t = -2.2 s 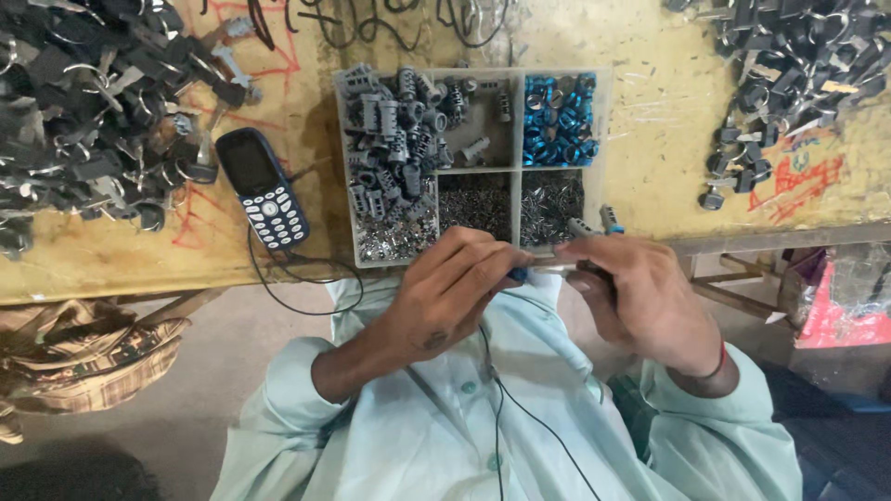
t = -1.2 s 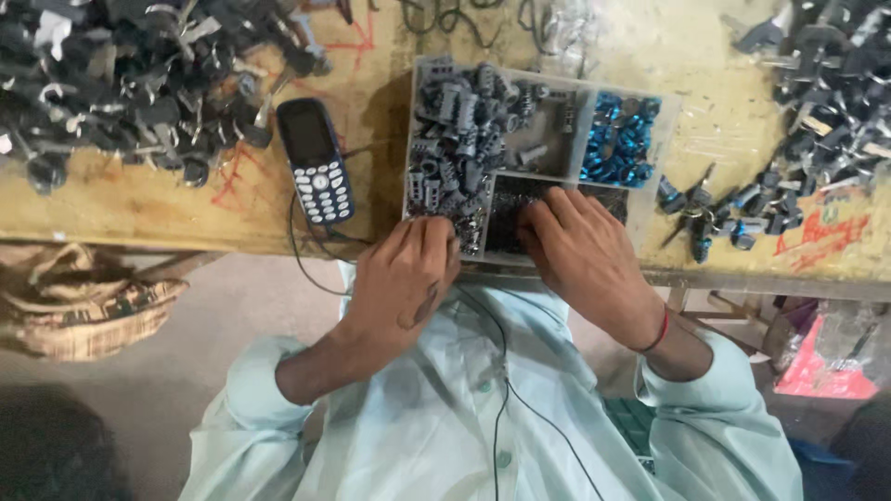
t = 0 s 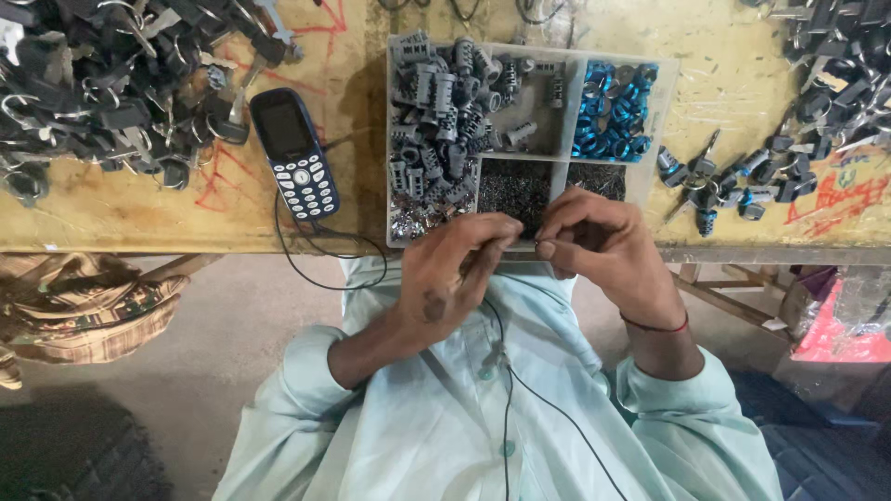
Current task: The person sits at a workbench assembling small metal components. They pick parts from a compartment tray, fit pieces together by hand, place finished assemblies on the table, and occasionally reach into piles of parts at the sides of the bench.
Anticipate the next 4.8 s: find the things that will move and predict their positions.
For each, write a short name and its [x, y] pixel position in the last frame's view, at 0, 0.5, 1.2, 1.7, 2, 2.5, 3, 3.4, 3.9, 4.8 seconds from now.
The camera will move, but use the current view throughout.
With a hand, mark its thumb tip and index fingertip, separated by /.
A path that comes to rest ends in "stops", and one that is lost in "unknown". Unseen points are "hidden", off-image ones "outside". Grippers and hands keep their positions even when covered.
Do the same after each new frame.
left hand: [505, 238]/[509, 223] [521, 249]/[530, 233] [506, 230]/[508, 215] [519, 244]/[525, 224] [526, 252]/[538, 230] [513, 259]/[514, 242] [511, 249]/[514, 234] [517, 248]/[525, 238] [528, 253]/[535, 243] [516, 259]/[520, 248]
right hand: [544, 251]/[547, 241] [544, 260]/[542, 256] [543, 240]/[546, 225] [547, 237]/[543, 240] [553, 241]/[539, 239] [534, 257]/[536, 235] [576, 223]/[584, 213] [593, 220]/[594, 208] [557, 253]/[564, 243] [543, 255]/[546, 247]

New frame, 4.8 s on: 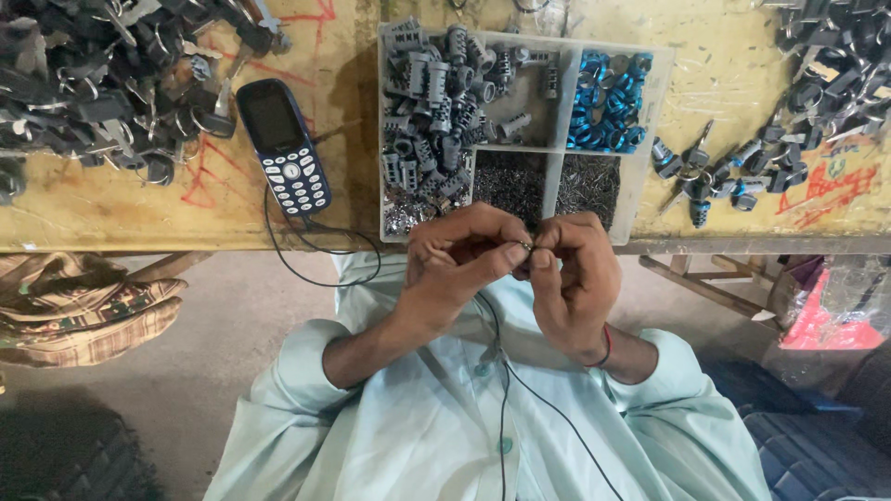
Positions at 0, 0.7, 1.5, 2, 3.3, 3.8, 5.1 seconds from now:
grey slotted lock cylinder: [515, 124] [515, 124] [536, 199] [537, 241] [525, 241] [509, 250] [525, 239]
left hand: [516, 250]/[520, 239] [499, 270]/[505, 261] [501, 234]/[508, 232] [524, 261]/[513, 262] [514, 257]/[513, 241] [508, 273]/[502, 248] [509, 275]/[508, 242]
right hand: [543, 246]/[546, 238] [521, 265]/[520, 262] [541, 203]/[525, 167] [551, 251]/[538, 233] [537, 255]/[540, 242] [509, 279]/[525, 255] [523, 262]/[530, 244]

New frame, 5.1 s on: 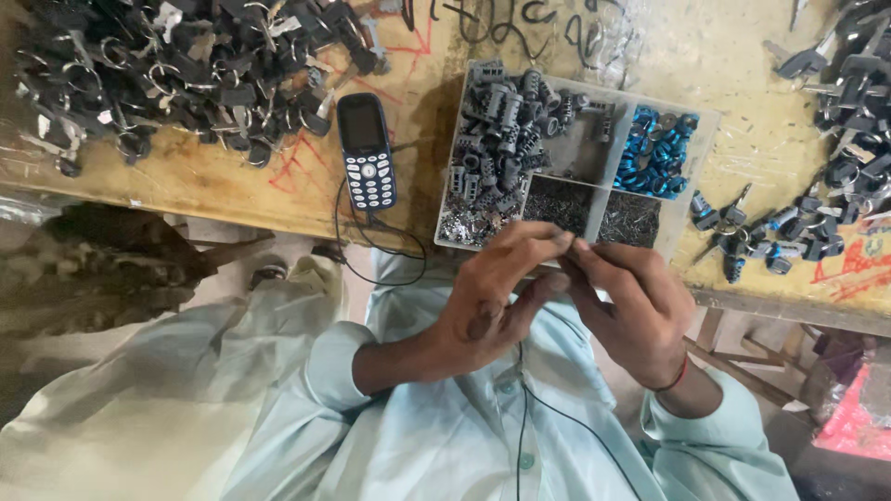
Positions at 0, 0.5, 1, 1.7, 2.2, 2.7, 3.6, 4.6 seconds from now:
bunch of keys with blue-capped lock cylinders: [729, 232] [729, 232] [729, 232] [729, 232] [729, 232] [729, 232] [719, 264] [729, 191]
grey slotted lock cylinder: [568, 252] hidden hidden [556, 231] [579, 252] hidden hidden hidden
blue metal lock cap: hidden hidden hidden [621, 209] [585, 256] [579, 272] [593, 286] hidden
left hand: [554, 271]/[559, 240] [542, 281]/[548, 260] [531, 262]/[538, 245] [539, 251]/[555, 234] [553, 280]/[570, 264] [573, 272]/[592, 252] [575, 284]/[597, 262] [497, 239]/[496, 221]

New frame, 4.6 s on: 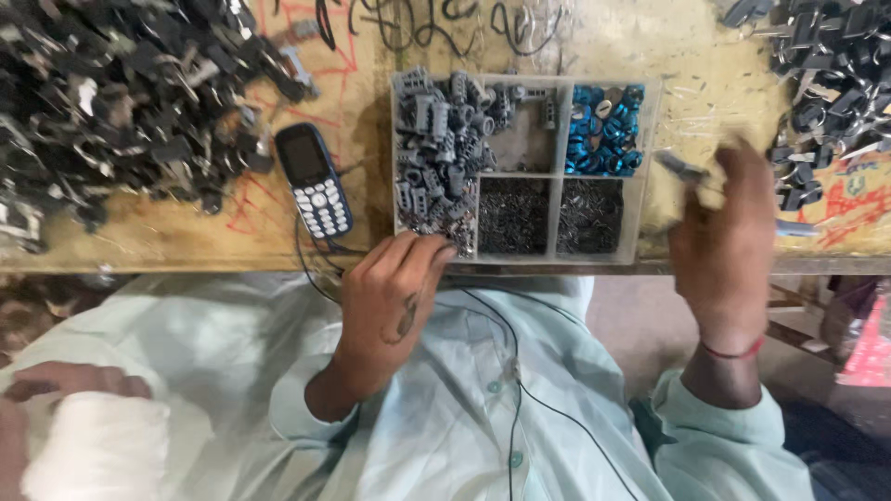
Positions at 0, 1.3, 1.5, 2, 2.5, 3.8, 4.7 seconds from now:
left hand: [457, 259]/[451, 243] [512, 252]/[517, 233] [513, 253]/[521, 236] [490, 227]/[496, 210] [505, 240]/[508, 225] [511, 279]/[513, 266] [534, 276]/[535, 265]
right hand: [710, 204]/[740, 151] [541, 244]/[526, 247] [541, 243]/[520, 246] [533, 225]/[536, 227] [539, 222]/[530, 234] [594, 221]/[600, 214] [608, 225]/[609, 214]

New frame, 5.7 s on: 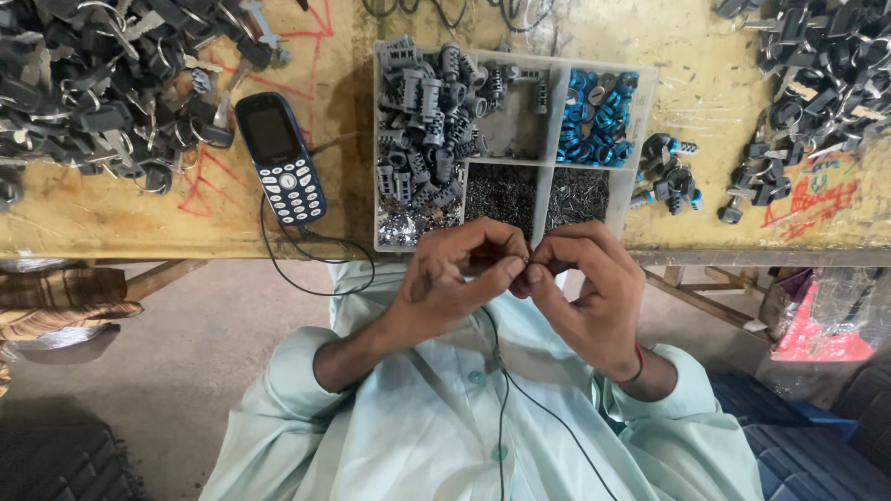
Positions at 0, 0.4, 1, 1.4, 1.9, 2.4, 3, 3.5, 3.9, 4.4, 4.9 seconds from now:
grey slotted lock cylinder: [542, 96] [542, 96] [537, 189] [534, 248] [528, 256] [531, 261] [520, 263] [512, 260] [526, 262] [519, 255] [520, 250]
left hand: [514, 263]/[521, 254] [498, 279]/[508, 267] [489, 272]/[496, 267] [500, 270]/[499, 266] [516, 274]/[502, 273] [515, 265]/[507, 260] [521, 273]/[520, 244] [505, 279]/[511, 270] [514, 282]/[521, 277] [509, 271]/[513, 261] [510, 271]/[513, 260]
right hand: [534, 267]/[544, 253] [520, 273]/[513, 267] [539, 109]/[544, 87] [529, 256]/[523, 231] [556, 264]/[531, 251] [553, 267]/[535, 247] [530, 272]/[537, 239] [619, 123]/[617, 111] [632, 114]/[629, 94] [612, 106]/[621, 101] [608, 169]/[604, 150]

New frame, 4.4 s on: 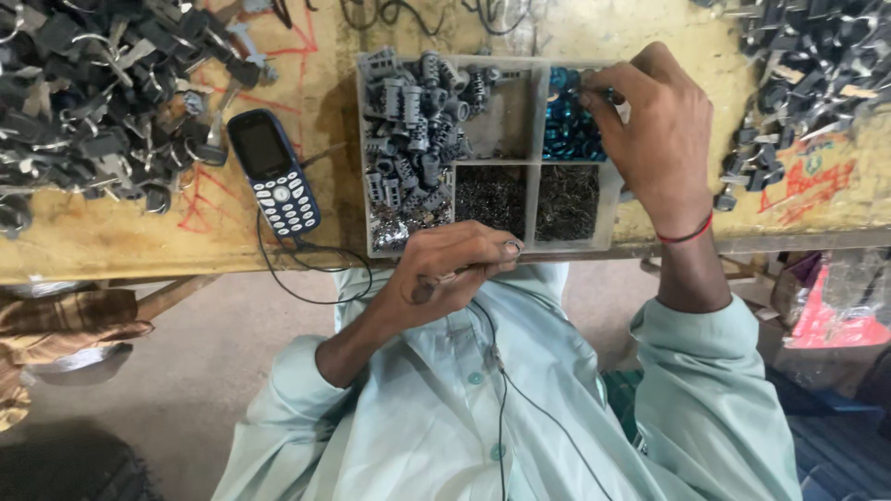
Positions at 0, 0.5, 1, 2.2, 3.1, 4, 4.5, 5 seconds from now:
bunch of keys with blue-capped lock cylinders: [654, 164] [654, 164] [654, 164] [648, 165] [565, 277] [678, 147] [670, 146] [670, 146]
blue metal lock cap: hidden [591, 152] [549, 254] [524, 275] [536, 285] hidden hidden hidden
left hand: [501, 266]/[504, 255] [502, 266]/[504, 254] [497, 279]/[512, 265] [517, 285]/[524, 261] [514, 295]/[539, 269] [246, 229]/[259, 192] [243, 236]/[251, 193] [234, 226]/[235, 200]
right hand: [594, 98]/[603, 93] [592, 159]/[587, 141] [548, 259]/[550, 236] [662, 175]/[675, 156] [581, 292]/[560, 258] [697, 155]/[697, 127] [673, 147]/[673, 124] [671, 163]/[678, 138]

